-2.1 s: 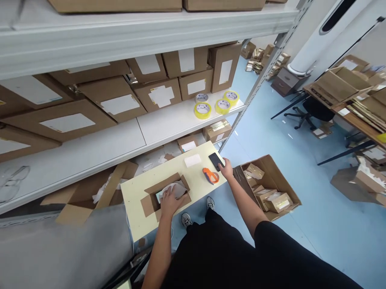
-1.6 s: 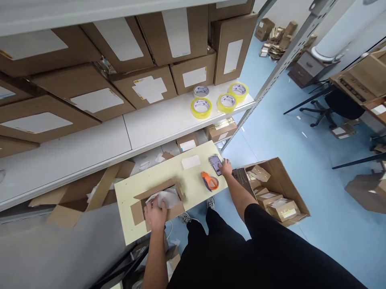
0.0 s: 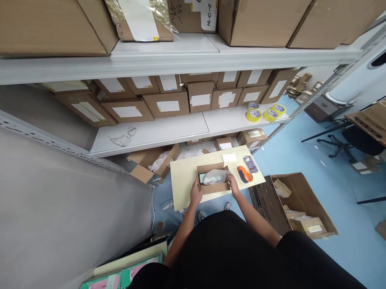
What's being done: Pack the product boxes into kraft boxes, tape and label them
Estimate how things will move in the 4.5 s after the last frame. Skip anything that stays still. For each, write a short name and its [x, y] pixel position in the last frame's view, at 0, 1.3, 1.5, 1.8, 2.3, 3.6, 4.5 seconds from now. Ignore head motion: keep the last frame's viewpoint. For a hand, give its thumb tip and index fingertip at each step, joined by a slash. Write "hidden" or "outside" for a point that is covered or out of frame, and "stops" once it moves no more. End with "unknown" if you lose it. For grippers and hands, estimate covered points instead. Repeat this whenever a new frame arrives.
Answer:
small kraft cardboard box: [213, 178] [211, 174] [211, 173] [211, 175] [211, 177] [211, 172] [217, 169]
left hand: [201, 186]/[197, 177] [203, 182]/[202, 178] [203, 182]/[201, 178] [204, 188]/[204, 188] [205, 190]/[204, 188] [207, 177]/[208, 169] [217, 183]/[214, 170]
right hand: [230, 176]/[228, 172] [225, 179]/[227, 170] [224, 180]/[224, 170] [225, 182]/[224, 172] [218, 185]/[218, 178] [235, 174]/[238, 168] [243, 173]/[242, 169]

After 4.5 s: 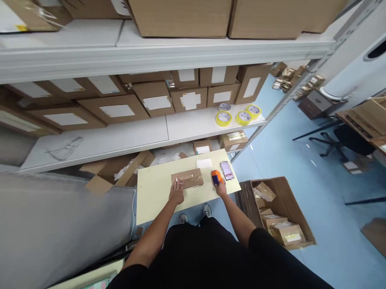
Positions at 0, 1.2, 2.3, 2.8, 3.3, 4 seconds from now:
orange and blue tape dispenser: [217, 178] [194, 177] [192, 178] [191, 179] [191, 179] [208, 173]
left hand: [184, 195]/[183, 180] [186, 170]/[187, 169] [159, 178]/[161, 182] [168, 182]/[169, 185] [171, 183]/[173, 184] [177, 179]/[176, 179]
right hand: [214, 183]/[216, 178] [194, 181]/[194, 179] [193, 179]/[196, 176] [191, 180]/[194, 176] [190, 179]/[194, 176] [206, 174]/[214, 172]

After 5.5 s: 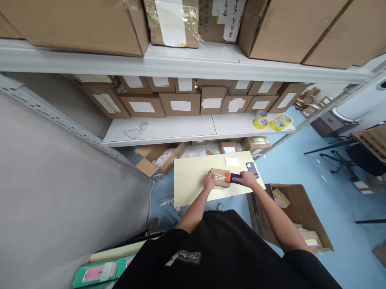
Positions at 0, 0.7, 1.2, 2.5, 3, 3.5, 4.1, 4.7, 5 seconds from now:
small kraft cardboard box: hidden [200, 178] [207, 183] [194, 181] [199, 178] stops
orange and blue tape dispenser: [233, 177] [206, 176] [206, 181] [198, 175] [225, 177] [224, 178] [246, 177] stops
right hand: [233, 178]/[240, 180] [205, 179]/[211, 178] [205, 182]/[212, 180] [195, 177]/[203, 173] [224, 177]/[230, 176] [224, 182]/[224, 182] [232, 187]/[232, 179] [247, 182]/[255, 177] [247, 180]/[254, 176]

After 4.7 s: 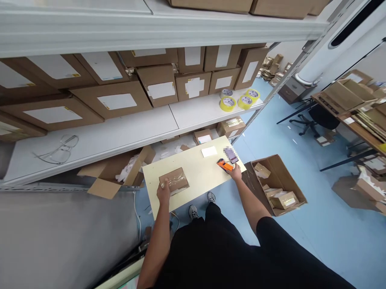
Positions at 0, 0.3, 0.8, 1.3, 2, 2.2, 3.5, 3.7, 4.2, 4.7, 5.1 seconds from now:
small kraft cardboard box: [174, 181] [173, 181] [175, 181] [175, 181] [176, 180] [176, 180] [197, 166] [194, 165] stops
left hand: [166, 179]/[164, 180] [165, 179]/[164, 181] [166, 178]/[164, 181] [167, 178]/[164, 181] [167, 178]/[164, 182] [167, 178]/[165, 181] [195, 172]/[185, 167] [197, 174]/[185, 167] [202, 183]/[196, 169] stops
right hand: [228, 171]/[234, 163] [228, 169]/[234, 162] [229, 167]/[233, 163] [227, 166]/[229, 163] [227, 167]/[227, 166] [220, 172]/[222, 165] [206, 169]/[205, 159] [208, 169]/[208, 160] [212, 156]/[211, 151] [209, 152]/[212, 149] [213, 150]/[215, 151]

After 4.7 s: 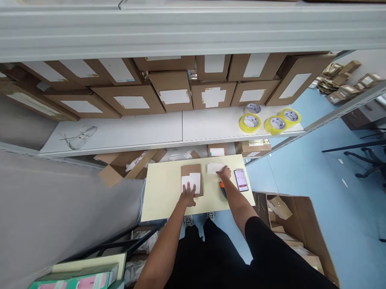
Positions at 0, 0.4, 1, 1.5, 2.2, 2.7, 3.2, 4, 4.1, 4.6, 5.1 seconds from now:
white shipping label: [216, 169] [216, 169] [218, 177] [224, 179] [219, 181] [228, 173] [234, 182] [241, 182] stops
white label strip: hidden [215, 171] [215, 171] [215, 171] [214, 179] [214, 184] [214, 186] [219, 183] [219, 183] [212, 181] [223, 161]
left hand: [195, 207]/[196, 185] [195, 206]/[194, 185] [203, 194]/[199, 183] [228, 182]/[227, 181] [215, 170]/[214, 170] [220, 180]/[214, 183] [223, 187]/[215, 188] [232, 183]/[224, 184] [232, 184]/[224, 185] [225, 180]/[221, 182] [229, 170]/[229, 166]
right hand: [216, 169]/[222, 166] [221, 169]/[222, 170] [224, 176]/[228, 181] [226, 182]/[225, 183] [222, 184]/[223, 186] [238, 180]/[235, 180] [238, 182]/[237, 180] [247, 180]/[247, 179] [247, 180]/[247, 179] [250, 182]/[246, 182] [247, 185]/[246, 178]

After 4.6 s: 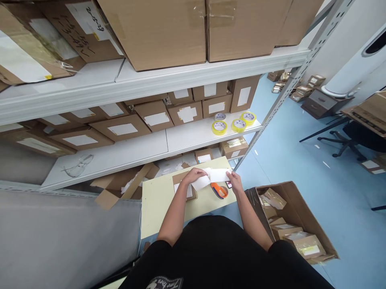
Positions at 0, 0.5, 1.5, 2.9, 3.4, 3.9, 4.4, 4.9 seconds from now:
white shipping label: [220, 175] [220, 174] [180, 179] [190, 189] [184, 188] [149, 180] [91, 212] [82, 227]
translucent label backing paper: hidden hidden hidden hidden hidden [180, 182] [127, 191] hidden
white label strip: [201, 182] [209, 164] [205, 175] stops
left hand: [207, 175]/[205, 178] [211, 168]/[211, 165] [183, 184]/[184, 183] [183, 187]/[192, 189] [183, 188]/[185, 197] [138, 185]/[148, 186] [79, 221]/[95, 221] [77, 230]/[93, 228]
right hand: [227, 172]/[226, 174] [225, 175]/[225, 171] [193, 186]/[193, 187] [194, 191]/[195, 192] [185, 190]/[189, 191] [187, 185]/[190, 189] [132, 187]/[139, 188] [118, 201]/[121, 202]

